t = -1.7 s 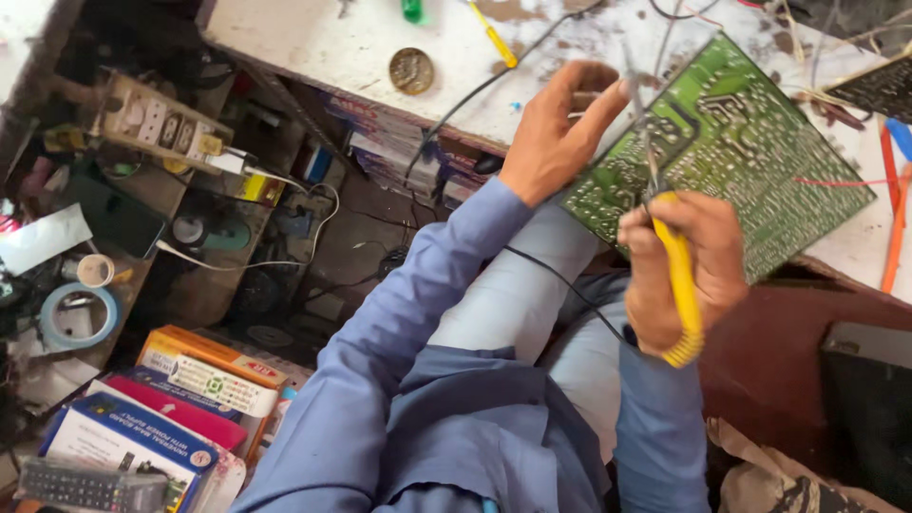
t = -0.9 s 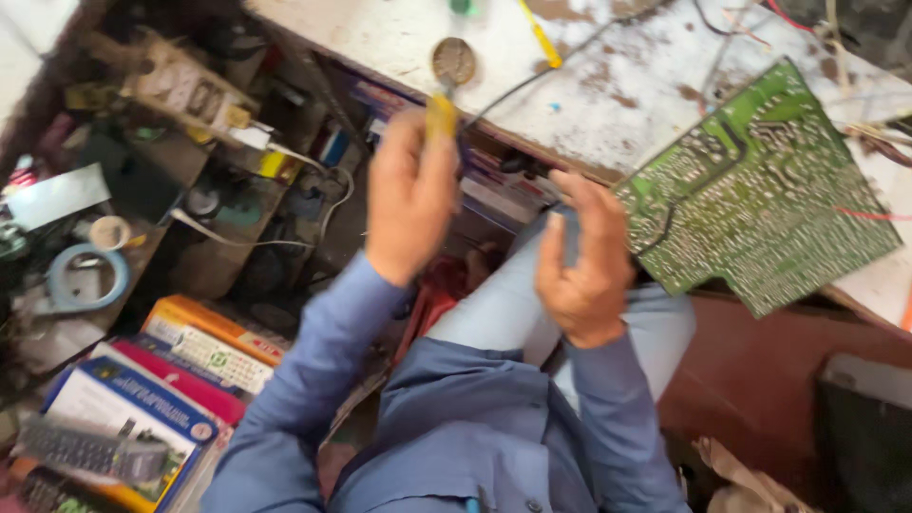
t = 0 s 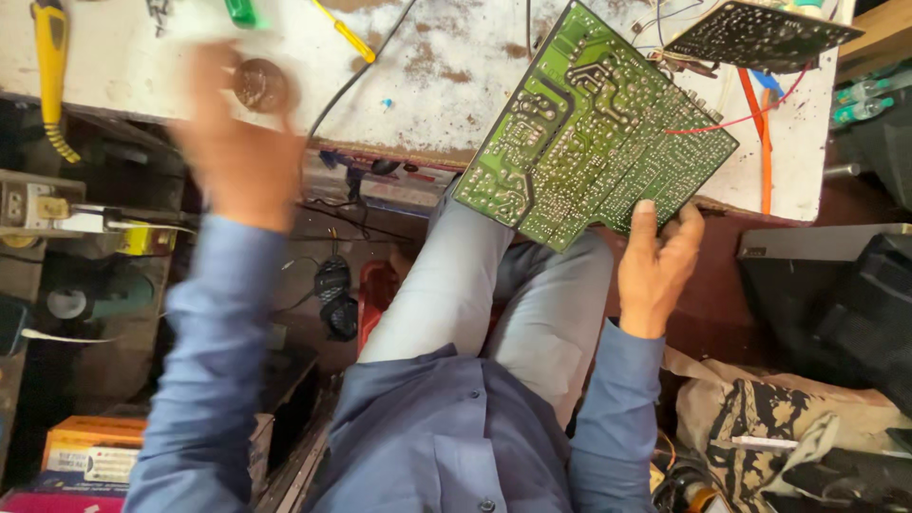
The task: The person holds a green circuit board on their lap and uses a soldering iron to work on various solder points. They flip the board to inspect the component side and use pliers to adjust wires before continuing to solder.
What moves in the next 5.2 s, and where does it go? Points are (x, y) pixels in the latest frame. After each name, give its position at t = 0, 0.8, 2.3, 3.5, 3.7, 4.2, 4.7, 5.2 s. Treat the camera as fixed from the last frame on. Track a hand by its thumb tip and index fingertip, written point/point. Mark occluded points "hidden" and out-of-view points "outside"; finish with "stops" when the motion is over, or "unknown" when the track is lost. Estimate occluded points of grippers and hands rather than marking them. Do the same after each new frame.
large green and brown circuit board with wires: (596, 135) (561, 246) (285, 192) hidden hidden hidden hidden (500, 243)
left hand: (291, 93)/(254, 54) (428, 235)/(447, 187) (363, 228)/(436, 217) unknown
right hand: (651, 206)/(675, 196) (590, 348)/(620, 336) (544, 116)/(550, 115) (614, 169)/(620, 172) (737, 167)/(743, 168) (700, 188)/(691, 196) (640, 248)/(634, 232) (606, 263)/(630, 232)

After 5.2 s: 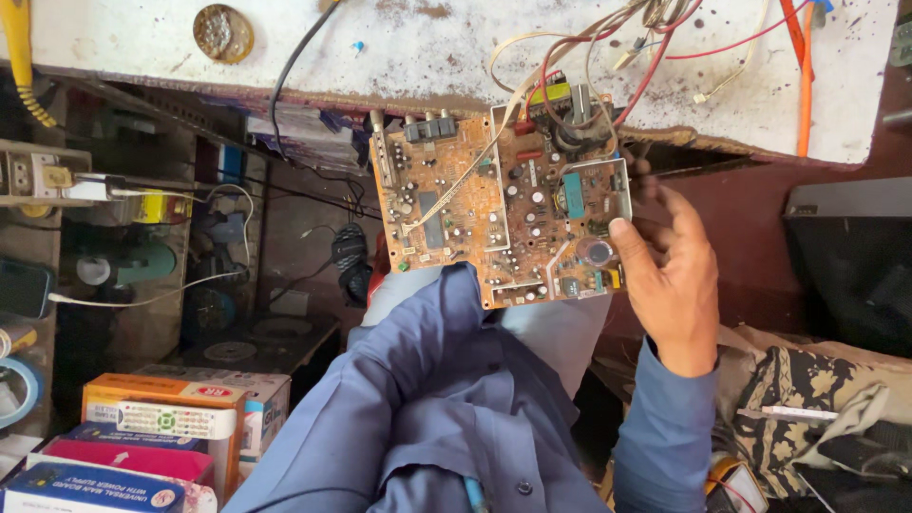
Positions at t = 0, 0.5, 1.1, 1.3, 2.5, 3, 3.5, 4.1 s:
large green and brown circuit board with wires: (502, 202) (539, 200) (529, 163) (524, 156) (512, 146) stops
tiny blue capacitor: (358, 46) (358, 46) (358, 46) (358, 46) hidden hidden (531, 250) (528, 245)
right hand: (619, 223)/(650, 188) (659, 197)/(661, 182) (656, 150)/(659, 140) (658, 135)/(654, 129) (662, 176)/(659, 170) (518, 260)/(521, 243) (534, 263)/(534, 251) (534, 255)/(530, 239)

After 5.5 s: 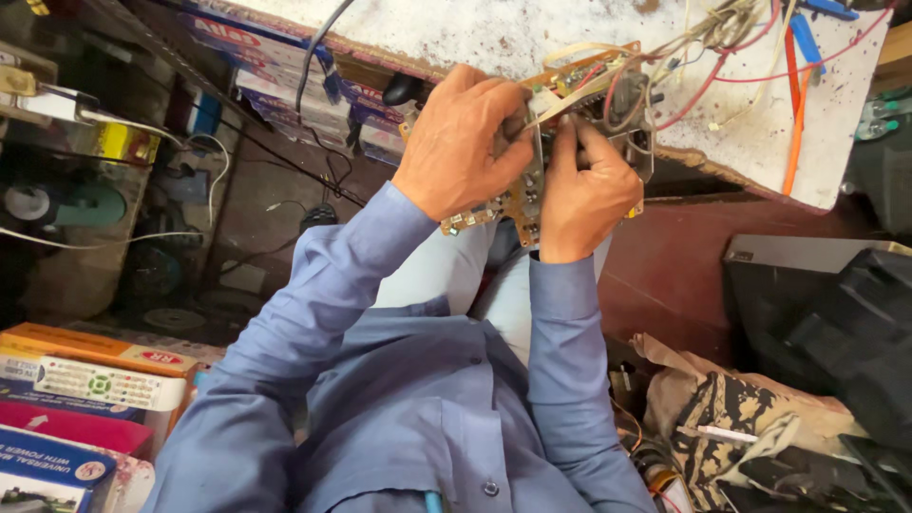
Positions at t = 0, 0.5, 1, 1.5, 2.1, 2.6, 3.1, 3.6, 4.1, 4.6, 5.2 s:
left hand: (525, 139)/(519, 111) (519, 147)/(501, 125) (516, 147)/(496, 136) (506, 145)/(492, 132) (503, 145)/(488, 132) (503, 144)/(487, 136) (501, 140)/(488, 133) (499, 138)/(489, 128) (510, 142)/(494, 115) (496, 135)/(472, 105) (448, 126)/(464, 125)
right hand: (568, 118)/(576, 117) (557, 109)/(572, 116) (560, 113)/(567, 119) (556, 112)/(562, 123) (551, 113)/(555, 134) (554, 117)/(558, 128) (558, 122)/(570, 124) (556, 120)/(569, 122) (555, 115)/(565, 127) (568, 143)/(573, 111) (506, 169)/(563, 110)

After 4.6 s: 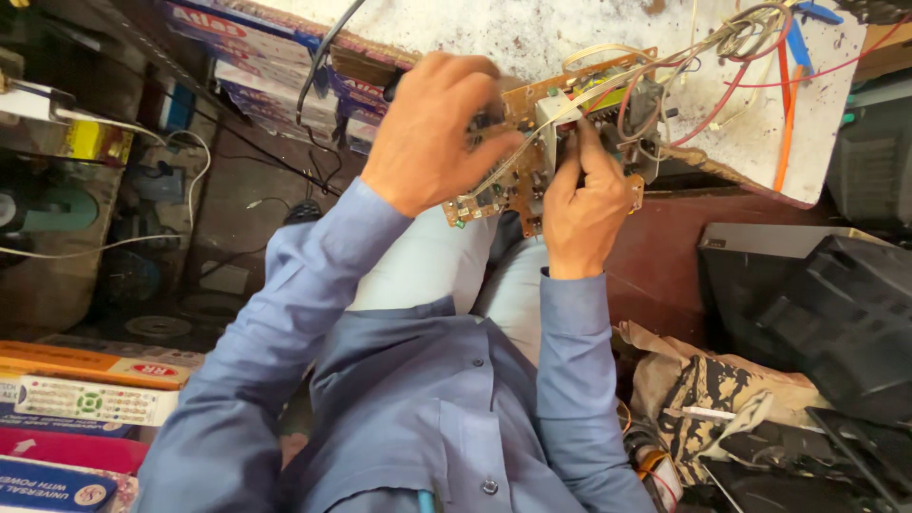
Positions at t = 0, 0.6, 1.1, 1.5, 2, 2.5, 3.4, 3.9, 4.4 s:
large green and brown circuit board with wires: (536, 145) (563, 143) (603, 211) (596, 230) (657, 210) (657, 227) (662, 234) (674, 240) (618, 158)
left hand: (509, 139)/(487, 109) (458, 129)/(471, 126) (681, 226)/(654, 167) (519, 114)/(493, 73) (519, 104)/(590, 138) (525, 110)/(585, 147) (534, 132)/(593, 162) (559, 142)/(614, 161) (556, 70)/(594, 96)
right hand: (577, 145)/(581, 113) (522, 174)/(575, 113) (609, 151)/(568, 161) (672, 153)/(627, 148) (636, 197)/(600, 189) (638, 206)/(606, 195) (643, 221)/(614, 206) (652, 224)/(623, 207) (714, 214)/(676, 189)

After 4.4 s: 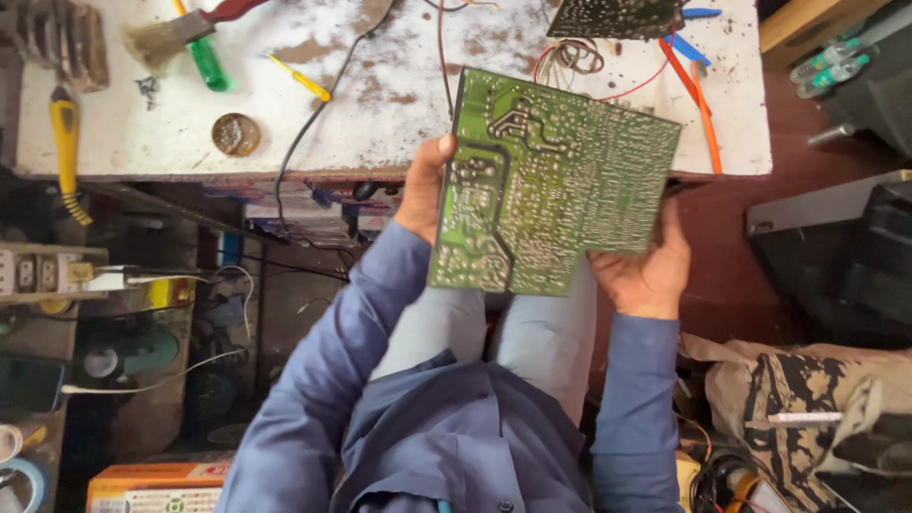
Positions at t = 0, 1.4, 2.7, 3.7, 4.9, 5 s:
yellow soldering iron: (64, 125) hidden (173, 149) (798, 221) (787, 202) (786, 202)
large green and brown circuit board with wires: (549, 182) (493, 159) (548, 128) (464, 160) stops
left hand: (449, 139)/(499, 143) (391, 108)/(430, 99) (403, 86)/(447, 85) (373, 129)/(414, 103) stops
right hand: (673, 202)/(631, 188) (749, 120)/(758, 116) (160, 172)/(168, 130) (790, 205)/(785, 209) (784, 185)/(777, 205) (784, 185)/(777, 204)

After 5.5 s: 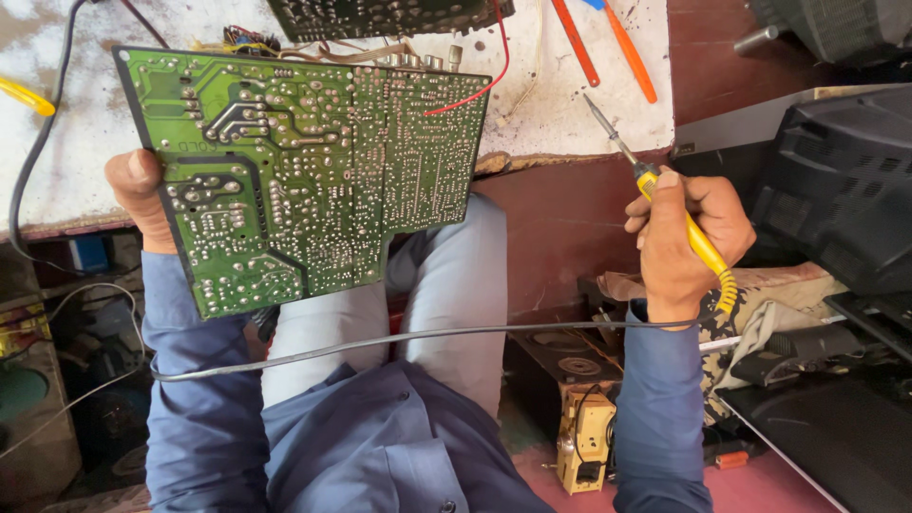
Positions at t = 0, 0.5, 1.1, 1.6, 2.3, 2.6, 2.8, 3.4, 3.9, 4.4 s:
yellow soldering iron: (665, 201) (672, 200) (670, 197) (668, 197) (655, 204) (610, 186) (609, 185) (598, 182) (648, 191) (637, 210)
large green and brown circuit board with wires: (299, 168) (299, 170) (301, 170) (299, 170) (309, 168) (312, 167) (316, 167) (319, 169) (307, 168) (310, 164)
left hand: (144, 162)/(216, 105) (147, 164)/(221, 108) (149, 163)/(223, 108) (146, 160)/(221, 107) (144, 154)/(230, 105) (147, 159)/(235, 96) (150, 156)/(239, 107) (155, 158)/(243, 116) (144, 157)/(232, 96) (150, 150)/(237, 101)
right hand: (669, 173)/(661, 195) (678, 168)/(668, 189) (672, 166)/(665, 185) (673, 167)/(665, 186) (663, 172)/(651, 187) (614, 160)/(607, 178) (612, 155)/(604, 173) (598, 149)/(592, 172) (656, 161)/(645, 181) (655, 183)/(639, 197)

